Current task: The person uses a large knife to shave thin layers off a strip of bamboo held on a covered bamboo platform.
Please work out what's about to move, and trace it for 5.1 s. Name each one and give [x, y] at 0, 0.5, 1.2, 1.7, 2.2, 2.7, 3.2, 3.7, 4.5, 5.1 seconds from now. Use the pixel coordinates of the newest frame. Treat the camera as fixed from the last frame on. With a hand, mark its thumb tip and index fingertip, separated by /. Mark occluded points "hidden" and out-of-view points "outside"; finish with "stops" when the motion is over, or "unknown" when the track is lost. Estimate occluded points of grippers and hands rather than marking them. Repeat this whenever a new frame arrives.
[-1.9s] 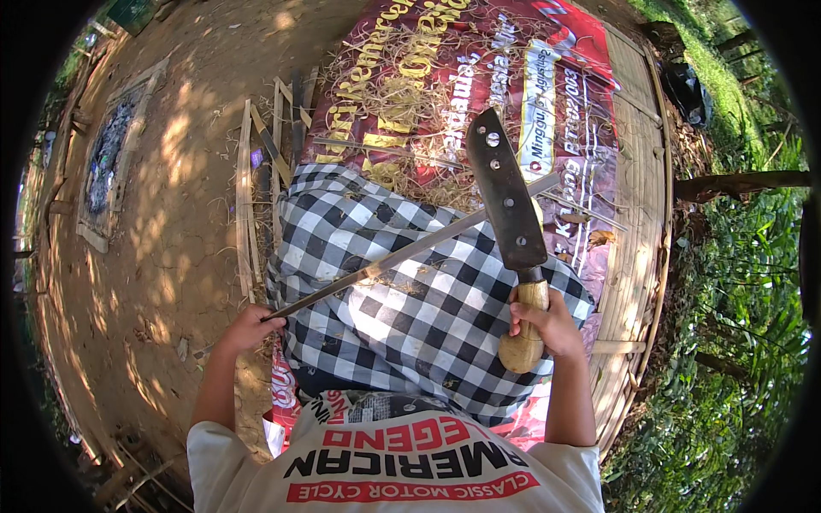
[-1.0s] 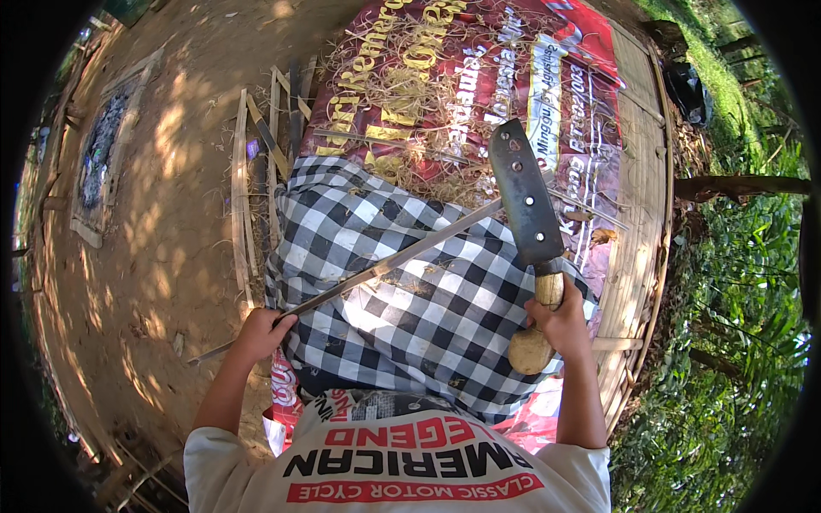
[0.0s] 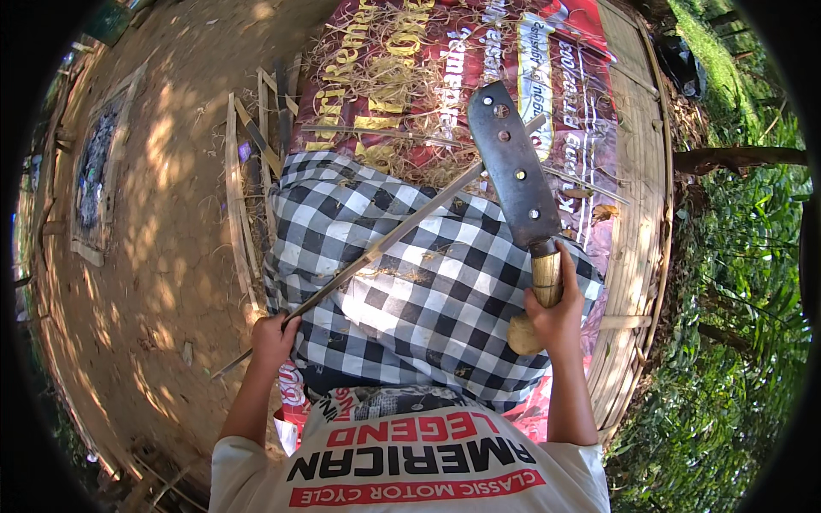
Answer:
large knife with wooden handle: [531, 209] [517, 194] [480, 203] [514, 186] [486, 207] [493, 200] [504, 187] [455, 231] [433, 254] [458, 234]
long thin bamboo strip: [385, 244] [382, 247] [373, 244] [378, 238] [370, 239] [373, 234] [372, 233] [368, 237] stops
right hand: [529, 293]/[557, 245] [527, 274]/[551, 234] [512, 274]/[532, 228] [533, 264]/[552, 217] [515, 281]/[530, 235] [514, 279]/[531, 235] [517, 273]/[532, 229] [496, 297]/[505, 256] [474, 321]/[481, 278] [479, 315]/[489, 277]

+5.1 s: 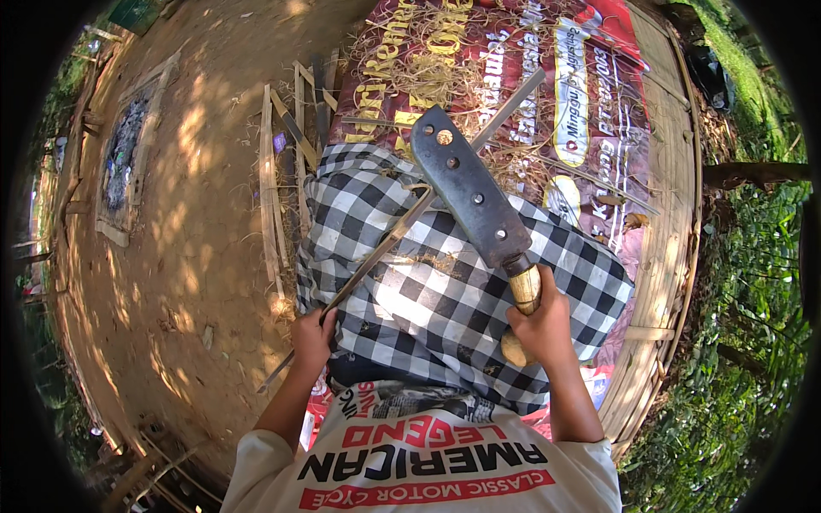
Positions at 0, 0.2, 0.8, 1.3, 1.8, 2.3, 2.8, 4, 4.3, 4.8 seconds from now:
large knife with wooden handle: [495, 231] [450, 271] [539, 202] [583, 167] [577, 160] [534, 181] [584, 175] [564, 192] [447, 225] [538, 193]
long thin bamboo strip: [402, 227] [377, 258] [409, 232] [414, 236] [412, 239] [415, 242] [413, 242] [413, 239] [400, 236] [408, 233]
left hand: [333, 309]/[327, 321] [336, 310]/[329, 318] [333, 308]/[325, 319] [332, 301]/[320, 317] [327, 302]/[307, 318] [326, 300]/[304, 321] [329, 305]/[319, 311] [325, 294]/[308, 310] stops
right hand: [511, 313]/[524, 275] [492, 334]/[498, 295] [544, 287]/[559, 251] [577, 250]/[599, 217] [575, 241]/[603, 208] [539, 259]/[558, 225] [577, 253]/[601, 223] [549, 273]/[574, 243] [481, 295]/[496, 256] [538, 269]/[563, 235]

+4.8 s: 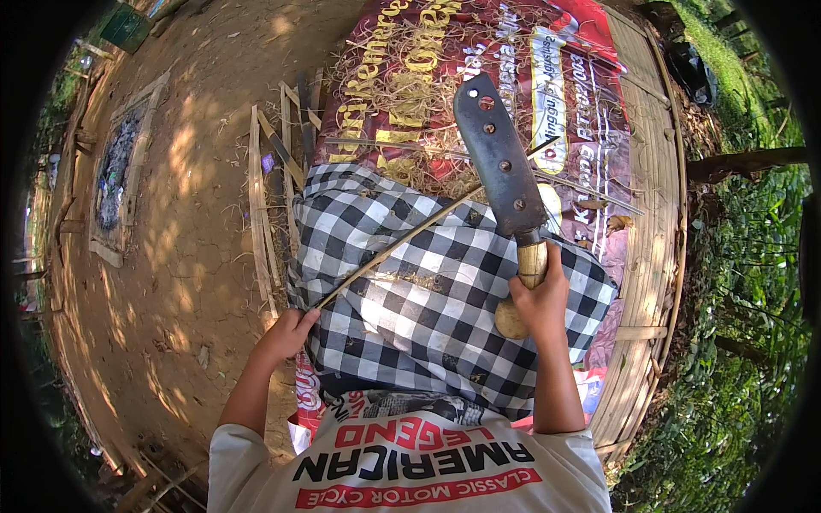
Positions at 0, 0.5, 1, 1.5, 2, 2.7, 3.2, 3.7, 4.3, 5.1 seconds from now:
large knife with wooden handle: [514, 203] [546, 191] [498, 214] [493, 208] [471, 225] [465, 227] [504, 195] [485, 192] [472, 200] [499, 185]
left hand: [316, 309]/[302, 327] [316, 311]/[304, 325] [318, 313]/[307, 328] [319, 313]/[308, 330] [320, 311]/[311, 327] [320, 316]/[312, 327] [331, 319]/[317, 338] stops
right hand: [518, 277]/[542, 242] [541, 272]/[563, 236] [524, 287]/[540, 244] [507, 287]/[522, 247] [492, 294]/[512, 254] [476, 302]/[495, 262] [512, 269]/[535, 231] [491, 260]/[512, 226] [498, 264]/[514, 227] [506, 264]/[521, 226]

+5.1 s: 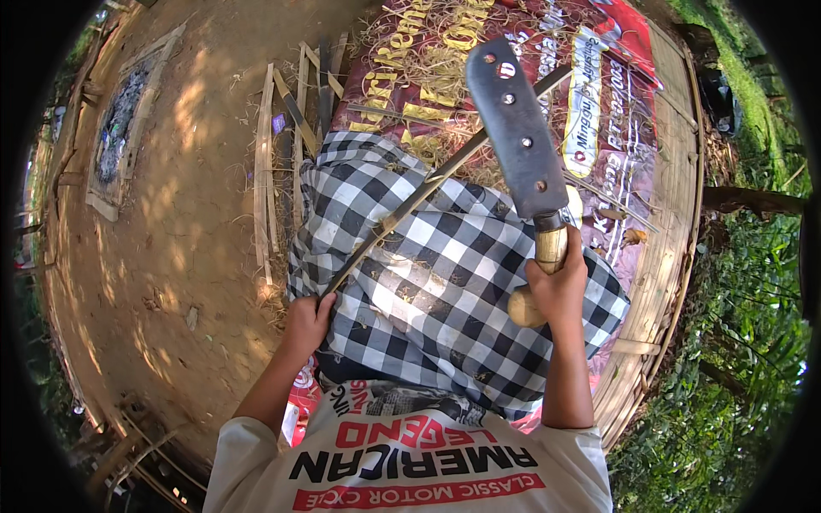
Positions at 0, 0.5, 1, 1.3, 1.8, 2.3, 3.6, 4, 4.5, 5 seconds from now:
large knife with wooden handle: [536, 182] [485, 216] [438, 247] [472, 202] [464, 204] [477, 198] [578, 207] [585, 198] [555, 188] [469, 208]
long thin bamboo strip: [395, 218] [398, 216] [376, 235] [398, 214] [394, 210] [396, 213] [409, 229] [399, 226] [386, 238] [384, 241]
left hand: [334, 293]/[320, 312] [335, 292]/[320, 313] [334, 292]/[319, 312] [335, 290]/[321, 311] [333, 285]/[319, 308] [333, 286]/[320, 308] [323, 300]/[316, 306] [319, 302]/[312, 315] [311, 308]/[305, 314] [318, 312]/[311, 319]
right hand: [531, 264]/[552, 228] [506, 289]/[524, 249] [487, 305]/[499, 266] [481, 282]/[510, 243] [465, 285]/[495, 247] [493, 275]/[516, 236] [563, 291]/[585, 268] [563, 281]/[587, 253] [551, 274]/[578, 242] [524, 280]/[527, 234]

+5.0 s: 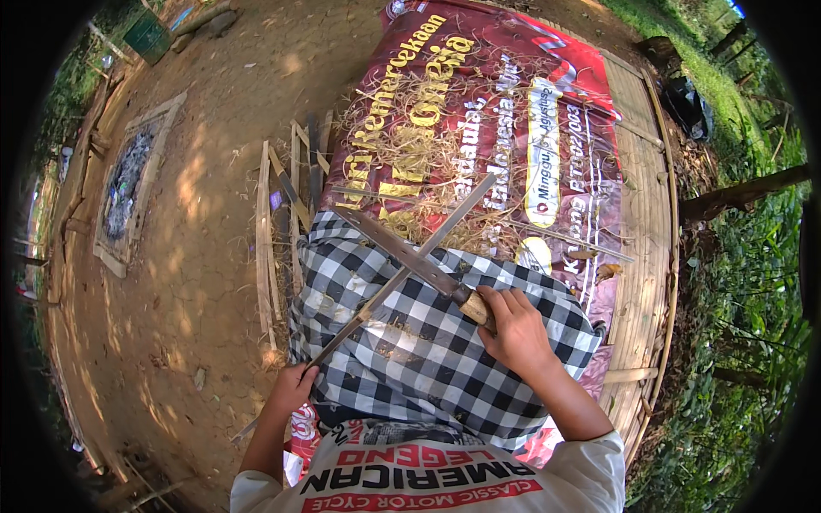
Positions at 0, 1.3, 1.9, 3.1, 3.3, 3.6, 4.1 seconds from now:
large knife with wooden handle: [430, 273] [476, 223] [543, 207] [494, 186] [422, 236] [453, 222] [485, 192]
long thin bamboo strip: [371, 307] [371, 307] [364, 302] [357, 294] [358, 302] [357, 308] [348, 303]
right hand: [487, 328]/[481, 288] [527, 273]/[533, 264] [553, 279]/[564, 267] [518, 257]/[526, 239] [488, 280]/[496, 264] [508, 266]/[514, 252] [513, 264]/[520, 247]

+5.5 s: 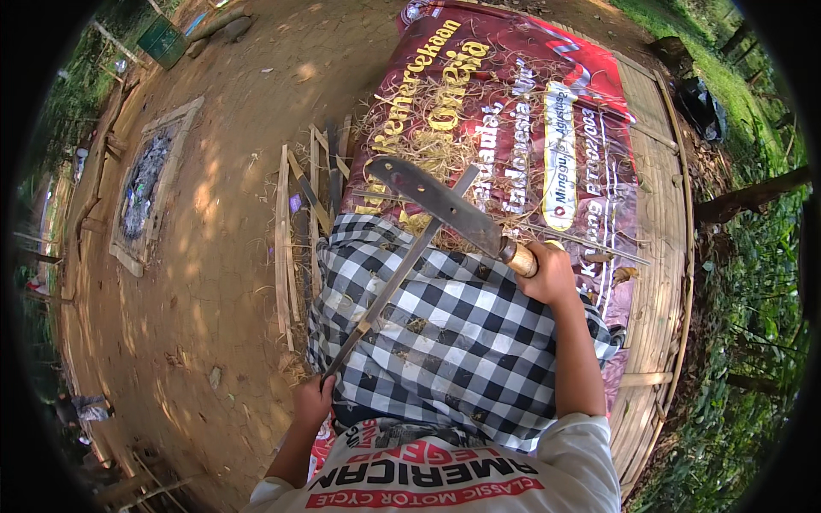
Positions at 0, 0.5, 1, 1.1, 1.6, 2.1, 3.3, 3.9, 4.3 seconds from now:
large knife with wooden handle: [464, 221] [429, 256] [450, 252] [453, 251] [454, 240] [451, 228] [560, 183] [538, 171] [423, 253]
long thin bamboo strip: [373, 314] [370, 316] [372, 313] [373, 314] [372, 311] [370, 311] [385, 295] [394, 289] [394, 286]
left hand: [332, 377]/[327, 384] [331, 382]/[326, 388] [326, 379]/[320, 382] [326, 379]/[319, 382] [329, 381]/[323, 385] [324, 379]/[319, 384] [331, 356]/[328, 360] [352, 340]/[337, 352] [353, 336]/[339, 349]
right hand: [520, 269]/[528, 256] [501, 285]/[502, 266] [520, 270]/[520, 252] [523, 270]/[524, 250] [522, 279]/[526, 263] [513, 271]/[518, 260] [556, 241]/[566, 245] [538, 247]/[547, 240] [489, 289]/[495, 271]

